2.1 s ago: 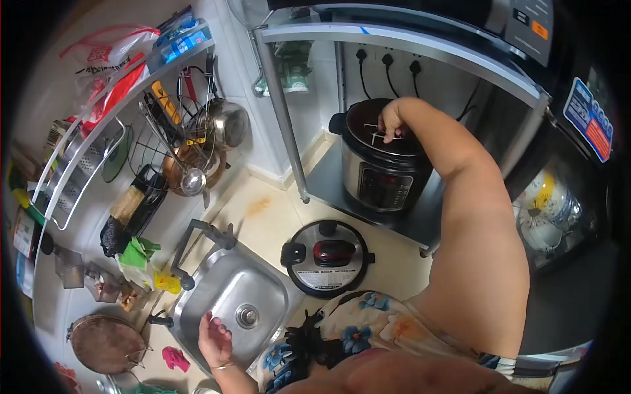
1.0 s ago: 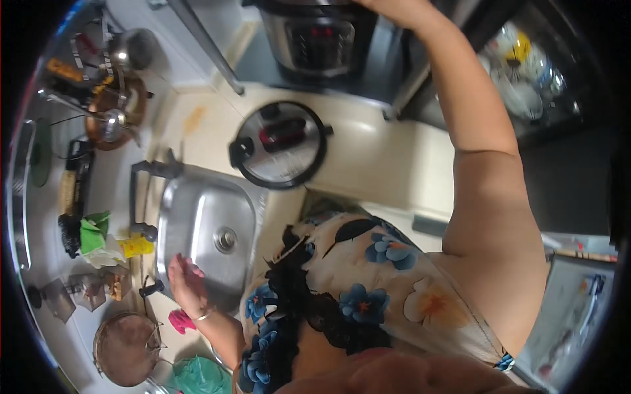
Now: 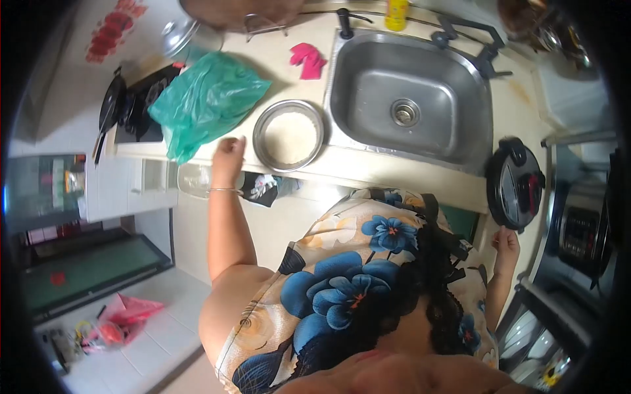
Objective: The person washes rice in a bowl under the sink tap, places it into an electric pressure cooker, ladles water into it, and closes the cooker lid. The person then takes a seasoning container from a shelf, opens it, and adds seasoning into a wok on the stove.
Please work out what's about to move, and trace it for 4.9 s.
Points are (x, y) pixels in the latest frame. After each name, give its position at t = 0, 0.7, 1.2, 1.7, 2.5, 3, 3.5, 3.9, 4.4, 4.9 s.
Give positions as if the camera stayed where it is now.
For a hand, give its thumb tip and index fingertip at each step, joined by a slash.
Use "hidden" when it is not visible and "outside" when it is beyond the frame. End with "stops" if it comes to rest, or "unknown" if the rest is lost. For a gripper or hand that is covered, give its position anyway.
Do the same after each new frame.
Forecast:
metal bowl of rice: (288, 136) (295, 125) (394, 80) (411, 73) (417, 72) (419, 77) (416, 74) (413, 71) (417, 74) (413, 77)
left hand: (244, 139)/(239, 145) (282, 145)/(282, 139) (394, 85)/(389, 84) (405, 69)/(403, 69) (404, 65)/(404, 63) (405, 68)/(405, 66) (400, 66)/(400, 63) (397, 62)/(397, 60) (399, 65)/(400, 63) (395, 69)/(396, 66)
right hand: (505, 227)/(500, 237) (507, 123)/(513, 119) (500, 81)/(506, 73) (496, 77)/(502, 72) (415, 71)/(406, 62) (418, 72)/(416, 56) (413, 50)/(418, 50) (420, 70)/(411, 50) (411, 64)/(405, 54) (415, 68)/(410, 63)

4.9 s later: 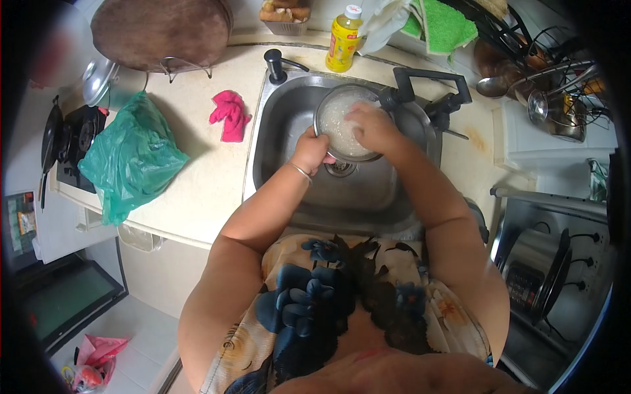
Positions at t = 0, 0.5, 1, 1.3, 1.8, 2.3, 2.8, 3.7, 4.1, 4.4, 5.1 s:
metal bowl of rice: (353, 122) (343, 149) (341, 158) (343, 160) (341, 160) (347, 167) (340, 158) (336, 160) (326, 158) (311, 158) (304, 158)
left hand: (328, 138)/(330, 129) (318, 167)/(323, 159) (315, 176)/(320, 168) (315, 176)/(319, 168) (314, 175)/(319, 168) (318, 180)/(324, 172) (313, 173)/(318, 166) (309, 176)/(313, 168) (300, 176)/(303, 166) (284, 178)/(288, 166) (276, 181)/(280, 169)
right hand: (353, 134)/(348, 127) (340, 175)/(341, 148) (331, 156)/(324, 140) (339, 180)/(327, 168) (350, 180)/(346, 152) (329, 171)/(324, 163) (344, 160)/(340, 144) (330, 181)/(321, 161) (341, 171)/(330, 158) (364, 139)/(362, 133) (380, 148)/(375, 153)

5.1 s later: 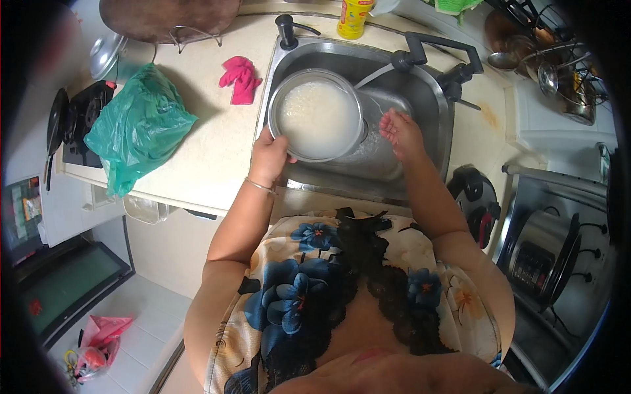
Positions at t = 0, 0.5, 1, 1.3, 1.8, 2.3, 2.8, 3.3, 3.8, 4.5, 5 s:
metal bowl of rice: (315, 115) (311, 114) (311, 111) (309, 110) (308, 109) (306, 107) (306, 105) (303, 102) stops
left hand: (286, 137)/(290, 126) (281, 137)/(285, 128) (279, 135)/(283, 124) (276, 133)/(280, 123) (275, 131)/(278, 124) (275, 131)/(277, 120) (272, 129)/(274, 115) (271, 127)/(272, 115) (271, 123)/(273, 113) (268, 126)/(267, 108) (267, 127)/(263, 104)

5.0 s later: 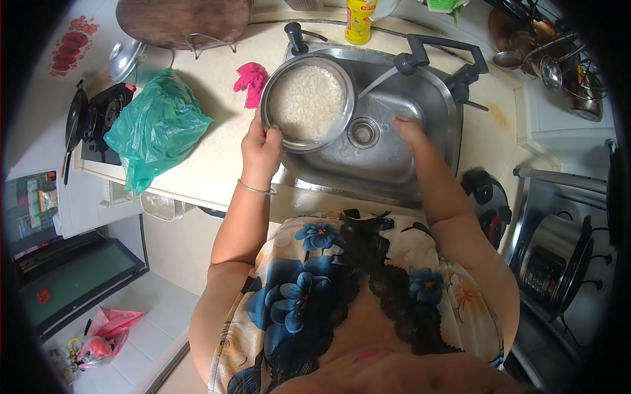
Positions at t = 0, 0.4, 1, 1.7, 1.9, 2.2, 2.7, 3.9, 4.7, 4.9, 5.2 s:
metal bowl of rice: (308, 101) (307, 101) (310, 96) (311, 90) (310, 90) (308, 94) (341, 97) (360, 81) (369, 87) stops
left hand: (275, 128)/(271, 106) (272, 129)/(269, 109) (274, 124)/(270, 100) (272, 115)/(268, 89) (270, 116)/(266, 90) (272, 118)/(274, 99) (318, 113)/(318, 106) (335, 95)/(337, 89) (342, 99)/(345, 92) (340, 98)/(344, 91) (337, 98)/(341, 91)
right hand: (392, 119)/(391, 119) (391, 119)/(390, 120) (402, 130)/(402, 130) (412, 142)/(411, 142) (409, 143)/(409, 142) (410, 145)/(409, 146) (428, 138)/(427, 139) (474, 110)/(479, 109) stops

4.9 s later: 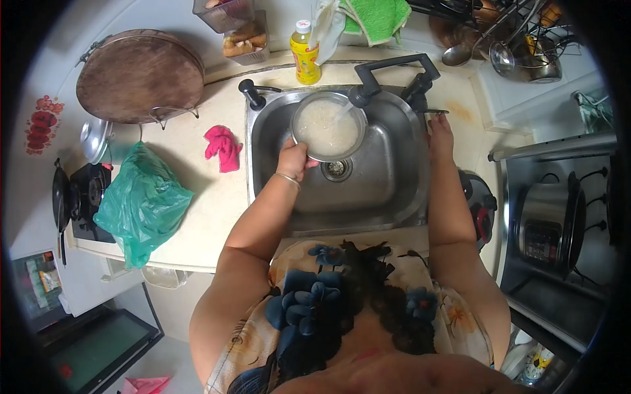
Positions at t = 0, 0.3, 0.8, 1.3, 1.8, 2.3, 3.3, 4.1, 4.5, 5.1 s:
metal bowl of rice: (329, 126) (326, 127) (326, 128) (326, 134) (329, 135) (331, 138) (356, 164) (446, 186) (533, 197) (592, 230)
left hand: (306, 146)/(308, 137) (303, 146)/(305, 138) (303, 149)/(306, 140) (304, 152)/(306, 143) (304, 153)/(307, 144) (307, 154)/(310, 146) (323, 175)/(330, 167) (426, 189)/(428, 186) (536, 188)/(534, 188) (596, 207)/(595, 206)
right hand: (434, 116)/(437, 113) (435, 116)/(437, 113) (435, 117)/(438, 114) (434, 117)/(438, 113) (434, 117)/(437, 114) (435, 117)/(438, 112) (397, 166)/(395, 168) (484, 215)/(482, 210) (549, 231)/(548, 226) (593, 254)/(590, 251)

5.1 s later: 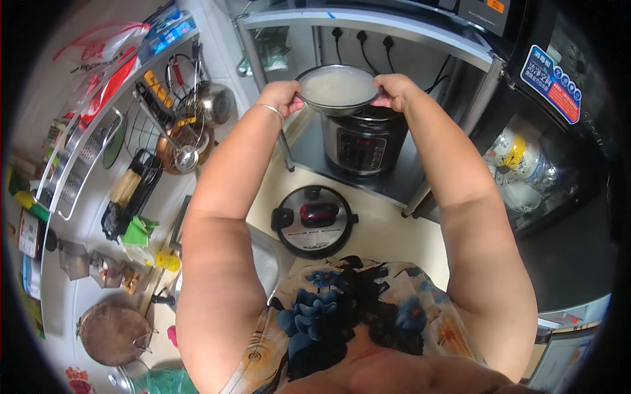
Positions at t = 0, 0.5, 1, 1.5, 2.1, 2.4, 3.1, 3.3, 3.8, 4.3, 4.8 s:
metal bowl of rice: (337, 89) (362, 84) (360, 96) (362, 101) (367, 112) (365, 106) (368, 109) (365, 107) (365, 107) hidden hidden
left hand: (302, 88)/(301, 90) (333, 82)/(334, 84) (298, 79)/(301, 84) (291, 101)/(295, 106) (286, 117)/(291, 120) (274, 142)/(281, 143) (270, 165)/(277, 165) (264, 169)/(271, 169) (249, 205)/(255, 206) (233, 274)/(235, 274) (214, 346)/(208, 338)
right hand: (371, 82)/(370, 86) (390, 84)/(384, 85) (386, 98)/(384, 97) (392, 104)/(393, 105) (393, 106)/(394, 106) (391, 98)/(393, 97) (390, 97)/(391, 97) (399, 77)/(399, 79) (375, 74)/(379, 79) (258, 183)/(256, 189) (204, 207)/(211, 206)

